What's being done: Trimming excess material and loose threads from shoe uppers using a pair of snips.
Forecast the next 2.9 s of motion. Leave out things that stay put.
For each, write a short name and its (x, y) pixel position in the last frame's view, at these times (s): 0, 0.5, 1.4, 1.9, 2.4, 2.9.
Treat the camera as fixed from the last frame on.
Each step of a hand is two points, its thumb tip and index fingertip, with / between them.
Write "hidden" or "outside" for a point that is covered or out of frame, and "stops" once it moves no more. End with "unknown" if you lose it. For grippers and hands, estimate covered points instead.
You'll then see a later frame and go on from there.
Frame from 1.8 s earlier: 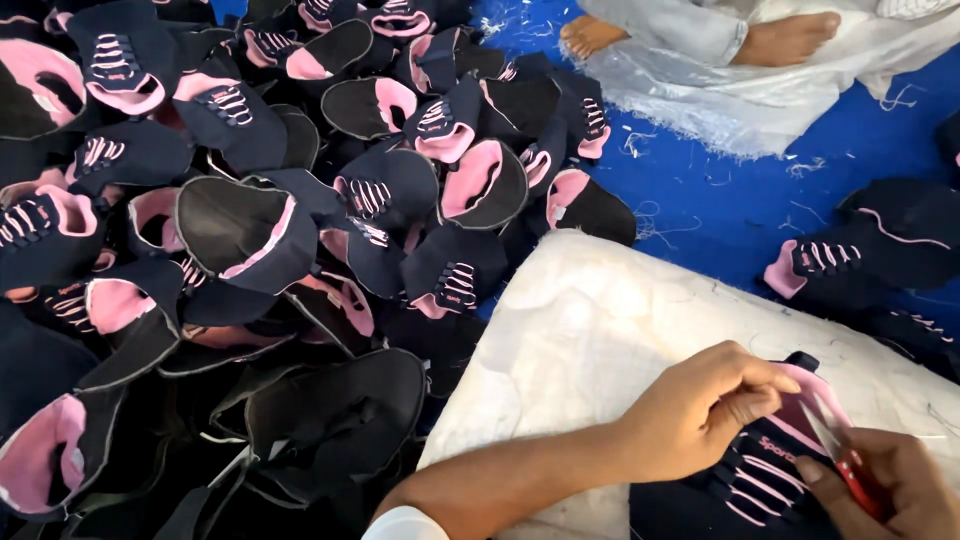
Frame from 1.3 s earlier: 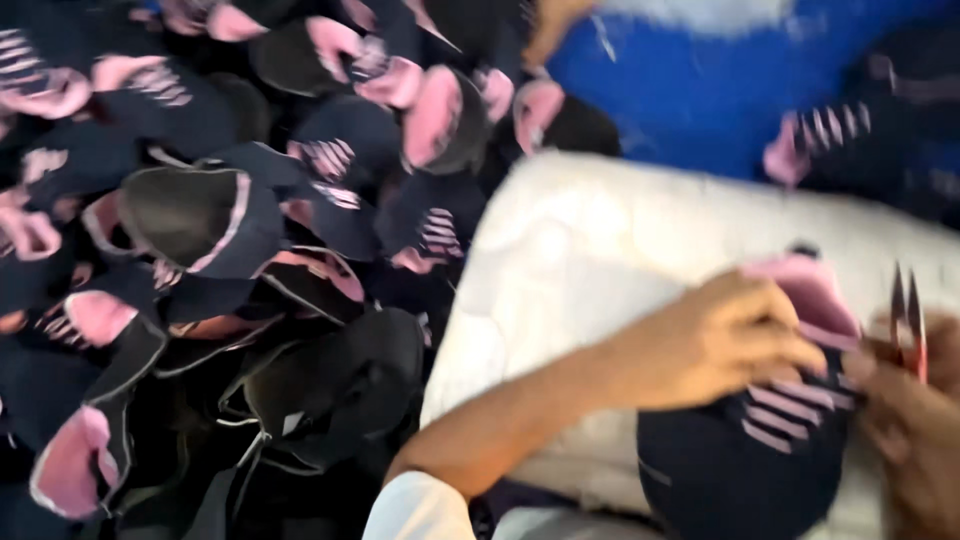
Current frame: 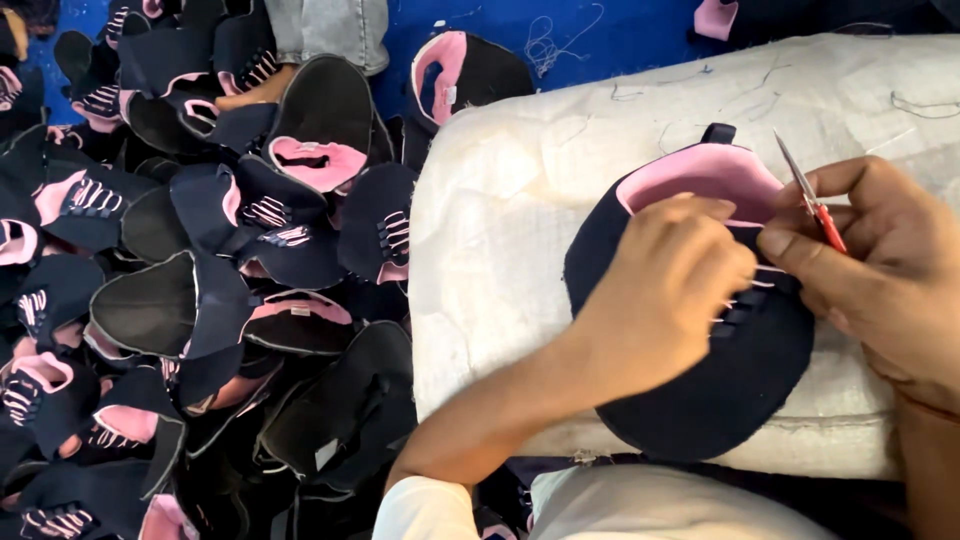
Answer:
navy shoe upper with pink lining: (705, 307) (673, 312) (666, 348) (659, 339) (671, 335) (660, 336)
red-handled thread snips: (816, 207) (866, 314) (825, 284) (759, 240) (774, 250) (684, 238)
left hand: (727, 283)/(737, 269) (680, 272)/(684, 265) (678, 307)/(678, 305) (595, 262)/(584, 264) (640, 306)/(636, 264) (626, 278)/(610, 252)
right hand: (784, 240)/(796, 200) (834, 336)/(885, 297) (843, 308)/(839, 269) (734, 269)/(795, 212) (734, 277)/(776, 230) (670, 281)/(664, 216)

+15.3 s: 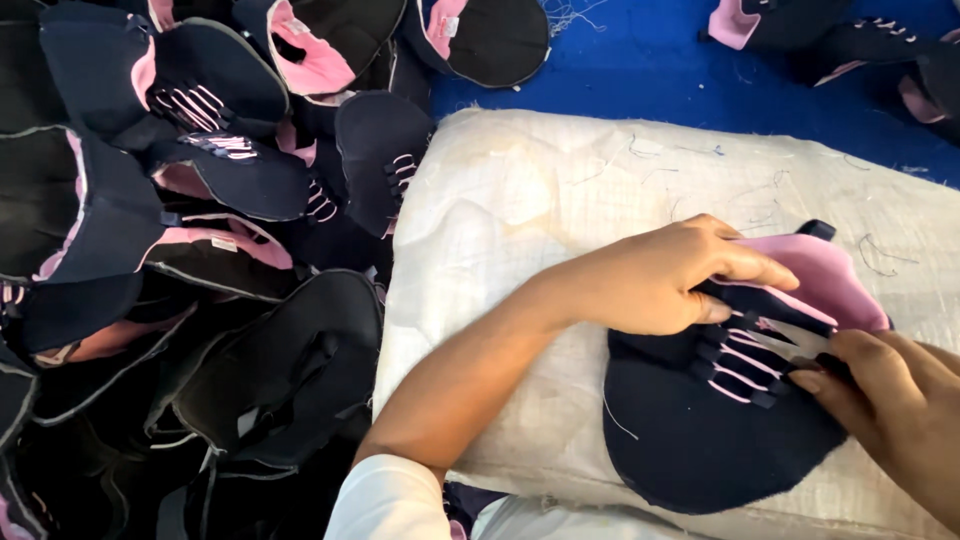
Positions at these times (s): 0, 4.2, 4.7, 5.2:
navy shoe upper with pink lining: (735, 372) hidden hidden (806, 416)

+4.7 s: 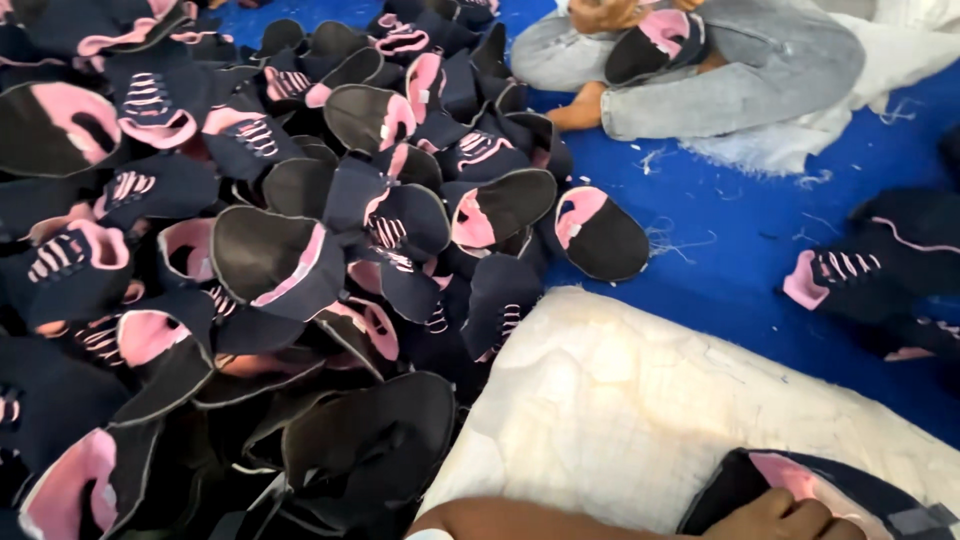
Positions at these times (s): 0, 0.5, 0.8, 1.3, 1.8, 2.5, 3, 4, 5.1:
navy shoe upper with pink lining: hidden outside outside outside (937, 446) outside outside outside outside

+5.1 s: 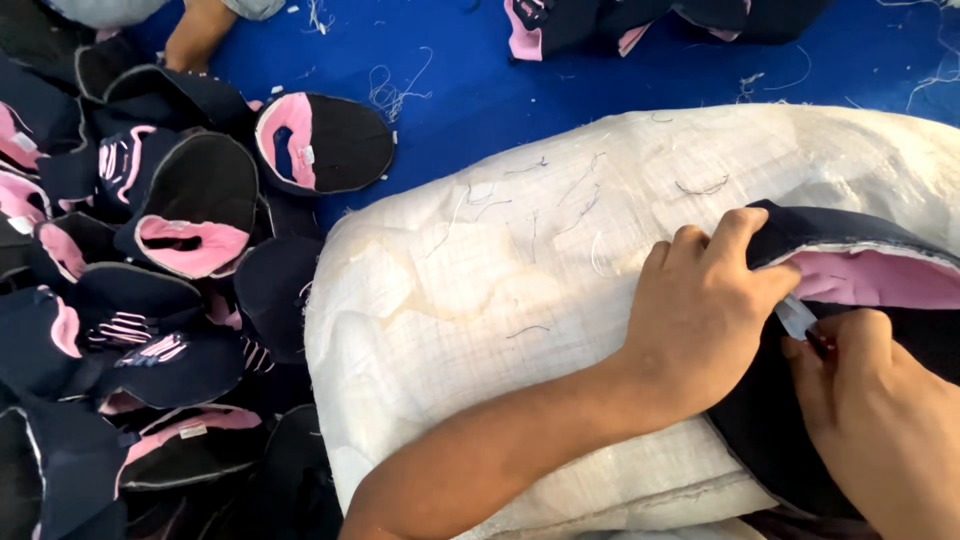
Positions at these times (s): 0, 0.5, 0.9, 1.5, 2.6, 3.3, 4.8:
navy shoe upper with pink lining: (818, 342) (814, 347) (819, 352) (838, 347) (848, 355) (837, 355) (830, 389)
red-handled thread snips: (810, 330) (830, 334) (818, 341) (833, 332) (898, 315) (890, 313) (852, 355)
left hand: (754, 300)/(787, 280) (734, 297)/(770, 264) (719, 293)/(758, 261) (763, 295)/(773, 282) (793, 309)/(814, 280) (780, 307)/(789, 288) (812, 317)/(795, 319)
right hand: (791, 340)/(831, 341) (811, 344)/(862, 344) (794, 352)/(856, 345) (810, 356)/(856, 352) (868, 334)/(906, 300) (870, 330)/(902, 292) (833, 364)/(867, 345)

